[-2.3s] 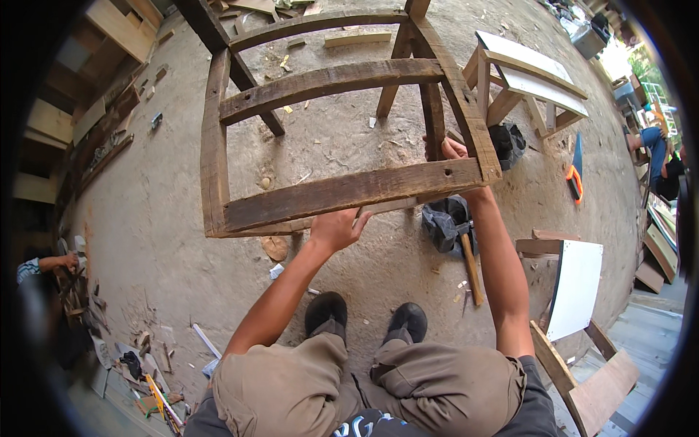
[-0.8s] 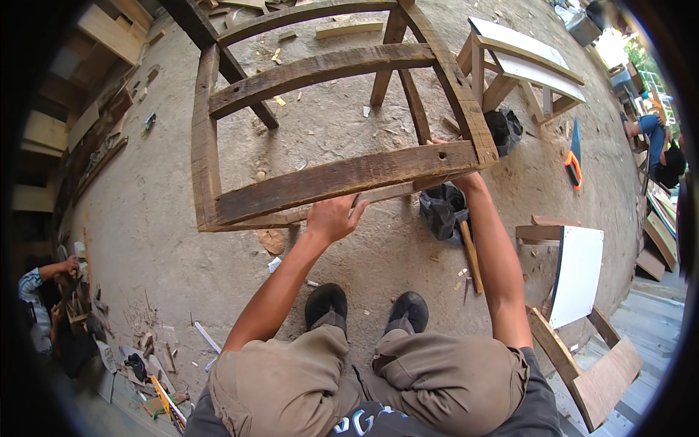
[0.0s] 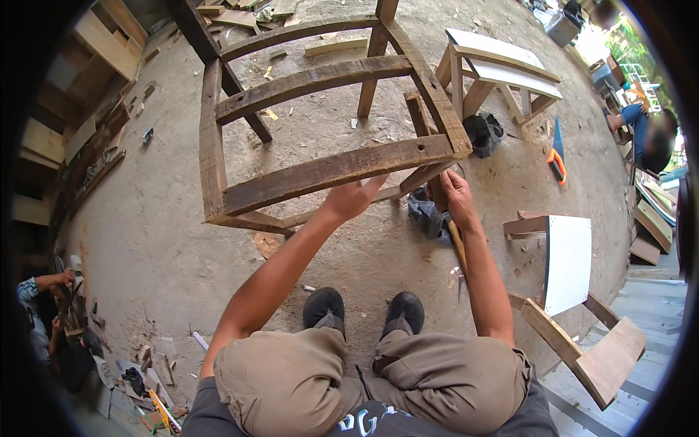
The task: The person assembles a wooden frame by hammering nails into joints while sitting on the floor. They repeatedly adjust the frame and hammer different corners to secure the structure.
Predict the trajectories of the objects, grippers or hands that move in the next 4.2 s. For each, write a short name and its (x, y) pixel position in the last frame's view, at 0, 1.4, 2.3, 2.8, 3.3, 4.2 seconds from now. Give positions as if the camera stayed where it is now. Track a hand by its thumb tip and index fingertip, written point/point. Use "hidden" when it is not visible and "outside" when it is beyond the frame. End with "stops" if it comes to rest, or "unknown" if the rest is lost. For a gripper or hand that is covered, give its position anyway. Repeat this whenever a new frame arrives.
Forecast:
short dark wooden stick: (427, 147) (437, 132) (432, 129) (436, 134) (440, 229) (284, 218)
left hand: (388, 173)/(384, 154) (432, 121)/(433, 114) (434, 124)/(437, 106) (440, 136)/(437, 119) (349, 214)/(345, 196) (224, 218)/(234, 194)
right hand: (443, 171)/(429, 174) (425, 179)/(434, 170) (423, 179)/(440, 165) (423, 179)/(441, 167) (428, 246)/(438, 234) (297, 233)/(291, 207)

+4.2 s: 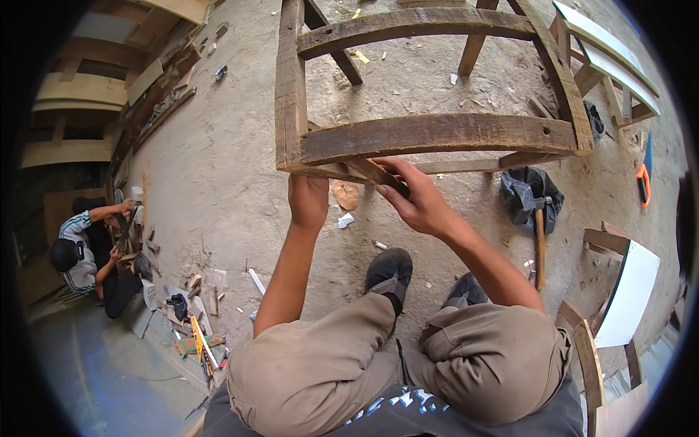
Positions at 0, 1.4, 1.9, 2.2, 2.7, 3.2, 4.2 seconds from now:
short dark wooden stick: (369, 169) (374, 186) (371, 176) (369, 173) (376, 165) (461, 226) hidden
left hand: (300, 161)/(314, 136) (352, 185)/(327, 153) (348, 194)/(336, 167) (347, 193)/(334, 165) (347, 185)/(333, 161) (400, 221)/(394, 205) (646, 246)/(638, 240)
right hand: (381, 189)/(378, 159) (364, 212)/(357, 187) (353, 201)/(349, 183) (352, 202)/(349, 182) (358, 196)/(359, 170) (454, 235)/(457, 221) (633, 281)/(627, 290)

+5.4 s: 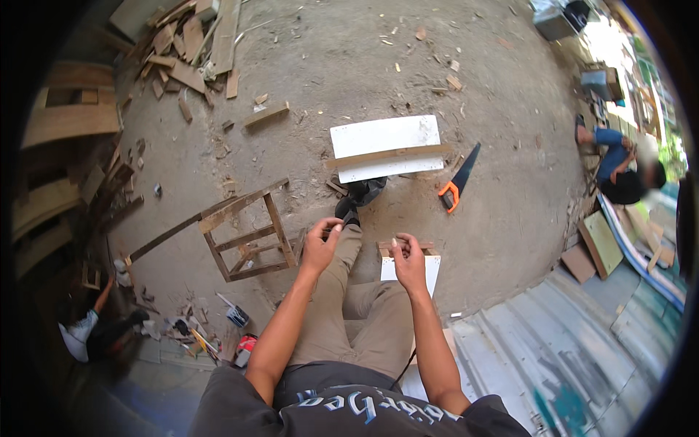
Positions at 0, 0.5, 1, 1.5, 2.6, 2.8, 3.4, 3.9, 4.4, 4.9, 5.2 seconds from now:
wooden chair frame: (240, 232) (238, 231) (241, 229) (241, 229) (225, 251) (220, 258) (205, 229) (230, 196) (232, 191) (250, 185) (242, 175)
long wooden slat: (388, 156) (388, 156) (391, 157) (375, 159) (326, 153) (329, 164) (297, 135) (297, 108) (262, 142) (280, 145) (271, 136)
left hand: (338, 229)/(337, 224) (247, 196)/(243, 204) (312, 186)/(299, 188) (337, 183)/(325, 182) (234, 242)/(240, 237) (206, 288)/(221, 277) (117, 305)/(141, 296) (85, 255)/(109, 248) (225, 260)/(243, 259) (250, 230)/(257, 235) (246, 219)/(254, 224)
right hand: (393, 241)/(397, 236) (379, 197)/(382, 191) (406, 158)/(402, 142) (409, 176)/(410, 166) (376, 176)/(372, 160) (359, 182)/(358, 166) (324, 161)/(327, 149) (320, 140)/(319, 123) (275, 174)/(280, 157) (286, 161)/(292, 151) (276, 151)/(280, 141)

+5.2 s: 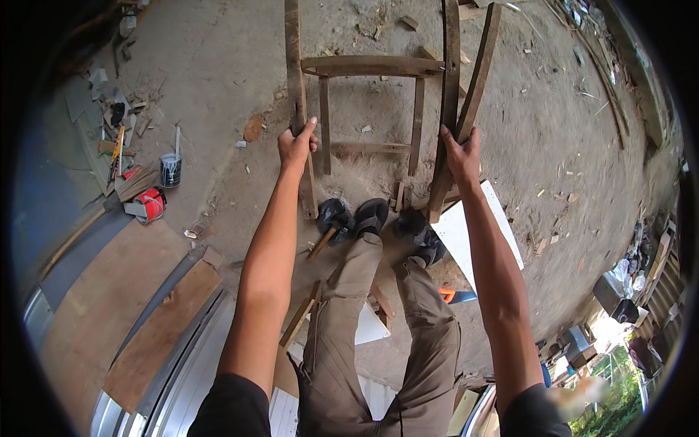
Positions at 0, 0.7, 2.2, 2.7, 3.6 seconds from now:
wooden chair frame: (374, 79) (377, 90) (380, 87) (379, 98) (373, 103)
long wooden slat: (467, 115) (461, 133) (425, 182) (420, 184) (421, 169)
left hand: (315, 119)/(312, 133) (325, 149)/(300, 147) (313, 169)/(287, 143) (309, 173)/(296, 140) (310, 170)/(291, 135)
right hand: (445, 127)/(456, 125) (444, 146)/(455, 148) (446, 191)/(445, 177) (436, 194)/(435, 179) (424, 177)/(423, 164)

